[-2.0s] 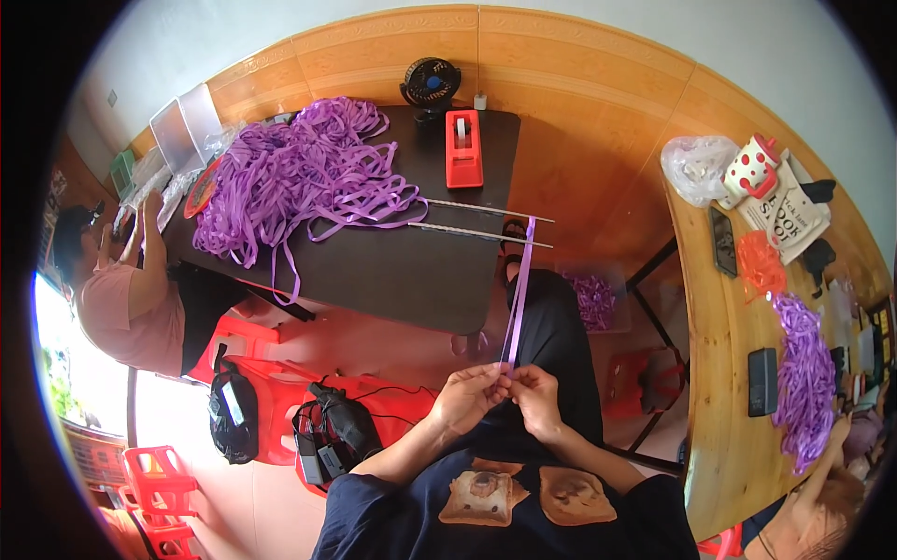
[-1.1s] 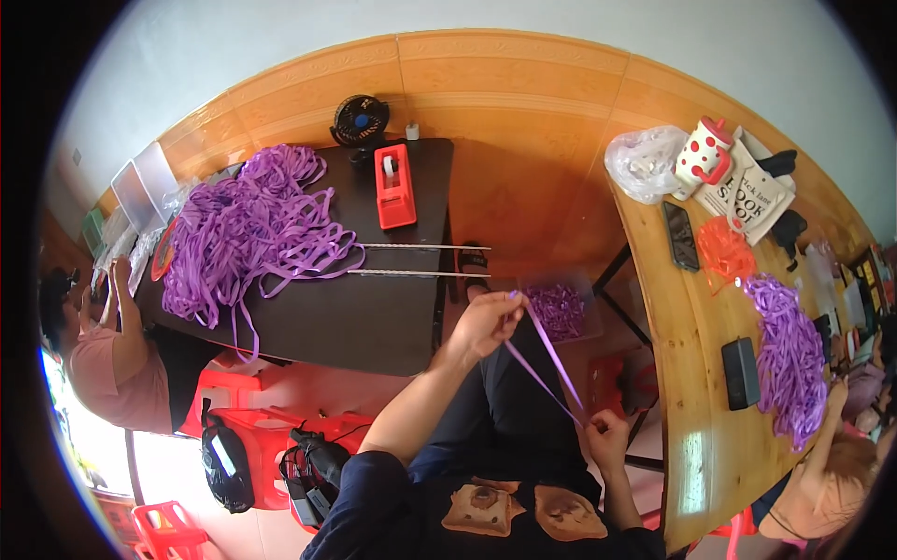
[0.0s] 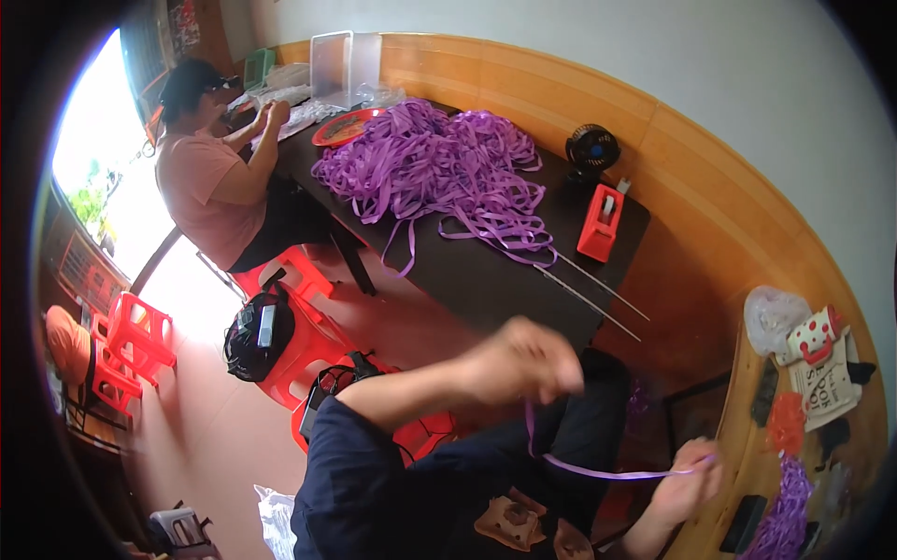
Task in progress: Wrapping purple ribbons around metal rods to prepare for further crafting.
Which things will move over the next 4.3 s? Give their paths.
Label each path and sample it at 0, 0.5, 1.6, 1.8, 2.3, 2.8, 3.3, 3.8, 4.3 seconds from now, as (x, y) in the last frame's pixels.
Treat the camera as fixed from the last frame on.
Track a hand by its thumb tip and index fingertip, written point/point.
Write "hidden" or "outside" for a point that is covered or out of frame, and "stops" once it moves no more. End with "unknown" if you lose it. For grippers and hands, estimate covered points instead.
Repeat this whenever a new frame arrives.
purple ribbon strip: (596, 473) (571, 349) (564, 359) (566, 365) (569, 366) (576, 373) (585, 379) (608, 413) (615, 445)
left hand: (572, 379)/(573, 383) (391, 238)/(398, 233) (406, 250)/(412, 261) (421, 255)/(420, 269) (425, 257)/(442, 266) (446, 265)/(461, 262) (413, 260)/(422, 242) (396, 252)/(408, 232) (594, 431)/(600, 424)
right hand: (706, 459)/(694, 459) (743, 447)/(737, 443) (731, 452)/(729, 444) (734, 457)/(733, 449) (736, 462)/(739, 450) (735, 462)/(739, 446) (737, 468)/(741, 455) (734, 466)/(736, 452) (637, 449)/(646, 445)

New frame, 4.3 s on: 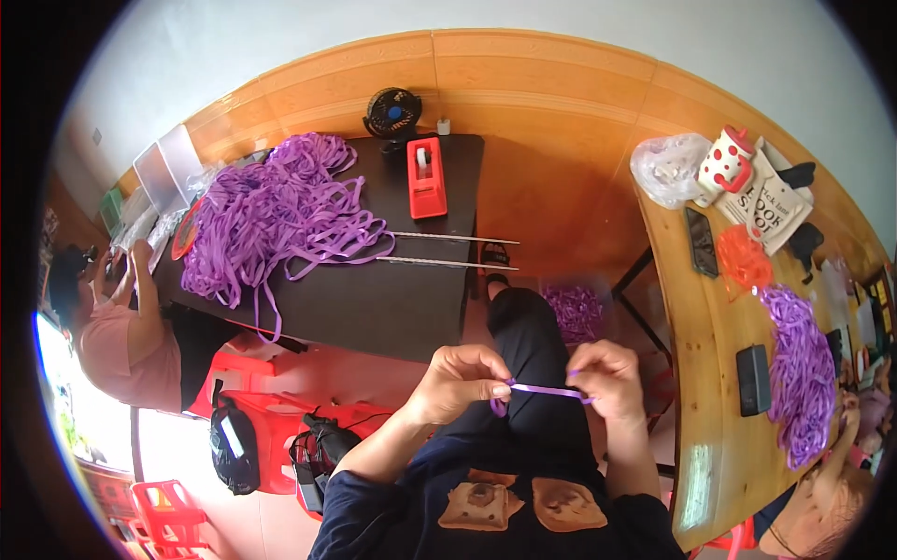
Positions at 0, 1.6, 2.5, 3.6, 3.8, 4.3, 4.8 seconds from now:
purple ribbon strip: (540, 389) (516, 393) (522, 383) (493, 259) (497, 275) (488, 321) (485, 335)
left hand: (504, 389)/(506, 379) (510, 399)/(513, 396) (516, 397)/(523, 382) (496, 274)/(499, 272) (501, 298)/(503, 294) (484, 378)/(488, 376) (482, 381)/(483, 375)
right hand: (571, 379)/(577, 371) (531, 396)/(526, 390) (560, 359)/(549, 347) (487, 245)/(485, 233) (488, 282)/(483, 270) (484, 391)/(476, 392) (475, 419)/(468, 421)

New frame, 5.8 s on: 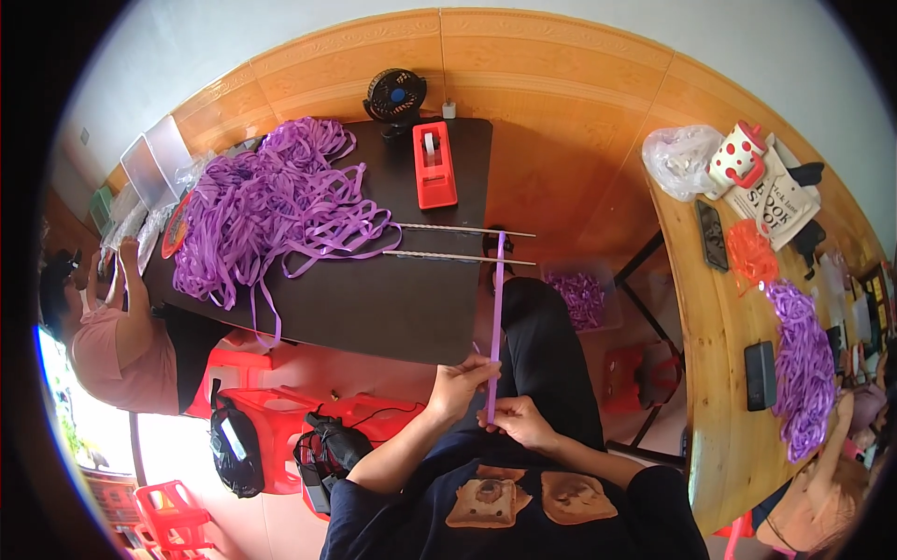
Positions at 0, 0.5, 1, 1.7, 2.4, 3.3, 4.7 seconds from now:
purple ribbon strip: (496, 328) (500, 314) (500, 318) (502, 309) (525, 239) (510, 276) (504, 294)
left hand: (494, 365)/(496, 364) (495, 369)/(502, 371) (493, 370)/(500, 372) (489, 370)/(497, 372) (519, 281)/(524, 270) (511, 271)/(513, 258) (502, 357)/(508, 361)
right hand: (484, 414)/(478, 416) (518, 361)/(520, 343) (527, 309)/(521, 293) (503, 356)/(496, 344) (523, 183)/(517, 183) (509, 278)/(499, 282) (520, 330)/(514, 317)

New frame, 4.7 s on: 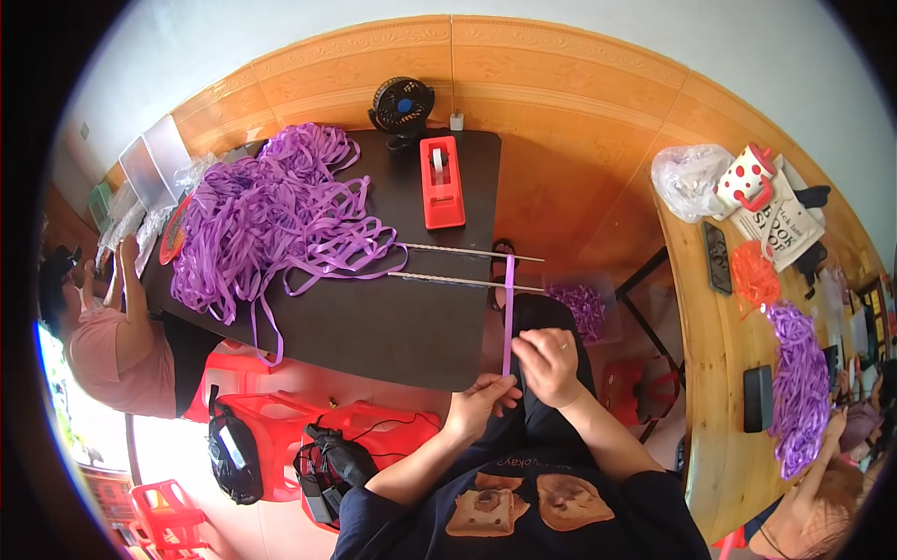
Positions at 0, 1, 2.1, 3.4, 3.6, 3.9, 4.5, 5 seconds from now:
purple ribbon strip: (509, 316) (510, 265) (500, 282) (505, 274) (508, 275) (509, 276) (513, 285) (514, 285)
left hand: (506, 380)/(511, 383) (523, 355)/(527, 344) (504, 283)/(511, 275) (490, 284)/(517, 290) (473, 273)/(518, 286) (473, 274)/(520, 290) (479, 273)/(527, 289) (480, 277)/(531, 283)
right hand: (525, 355)/(519, 343) (530, 252)/(526, 249) (519, 308)/(514, 289) (511, 300)/(503, 307) (540, 294)/(533, 298) (515, 221)/(511, 221) (444, 186)/(446, 193) (456, 217)/(456, 224)

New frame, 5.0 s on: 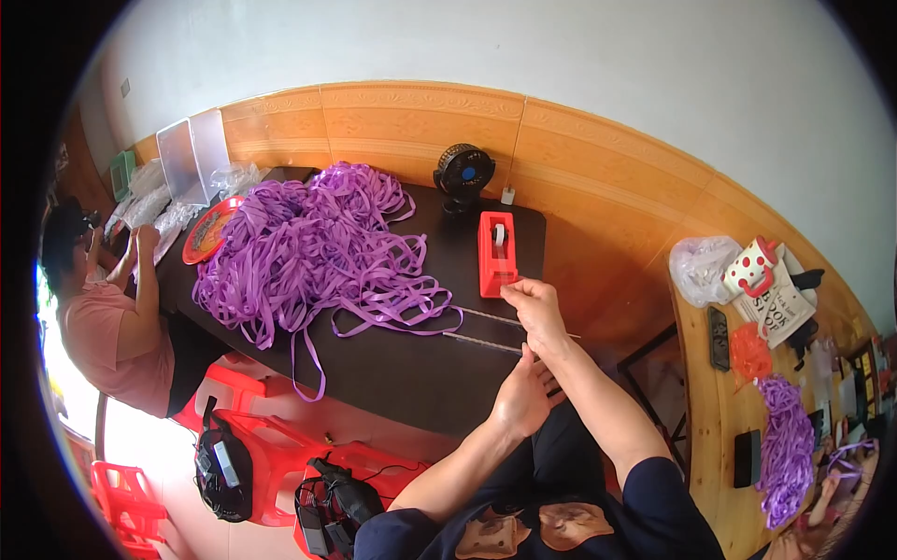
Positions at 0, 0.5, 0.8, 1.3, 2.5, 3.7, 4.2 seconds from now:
right hand: (505, 288)/(504, 294) (513, 298)/(516, 299) (562, 327)/(564, 336) (553, 350)/(561, 357) (544, 349)/(559, 348) (565, 352)/(564, 356) (579, 343)/(581, 329)

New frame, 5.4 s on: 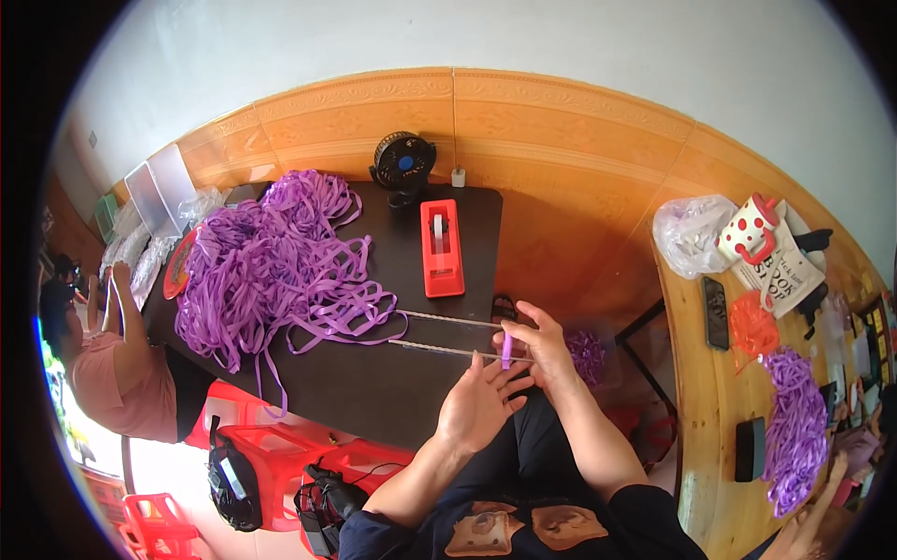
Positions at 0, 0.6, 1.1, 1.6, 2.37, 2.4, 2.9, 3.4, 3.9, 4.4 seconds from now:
purple ribbon strip: (506, 349) (506, 348) (507, 349) (507, 350) (508, 348) (508, 348) (508, 349) (504, 349) (504, 349) (548, 359)
left hand: (474, 355)/(517, 357) (471, 356)/(515, 358) (471, 358)/(516, 362) (471, 359)/(517, 362) (476, 357)/(519, 357) (476, 356)/(519, 357) (472, 357)/(518, 358) (465, 356)/(514, 361) (465, 358)/(514, 363) (513, 414)/(552, 412)
right hand: (508, 327)/(520, 305) (525, 346)/(524, 316) (505, 349)/(499, 313) (502, 347)/(500, 315) (512, 345)/(519, 308) (511, 345)/(519, 308) (521, 329)/(500, 312) (511, 340)/(497, 309) (525, 339)/(496, 309) (555, 339)/(546, 313)

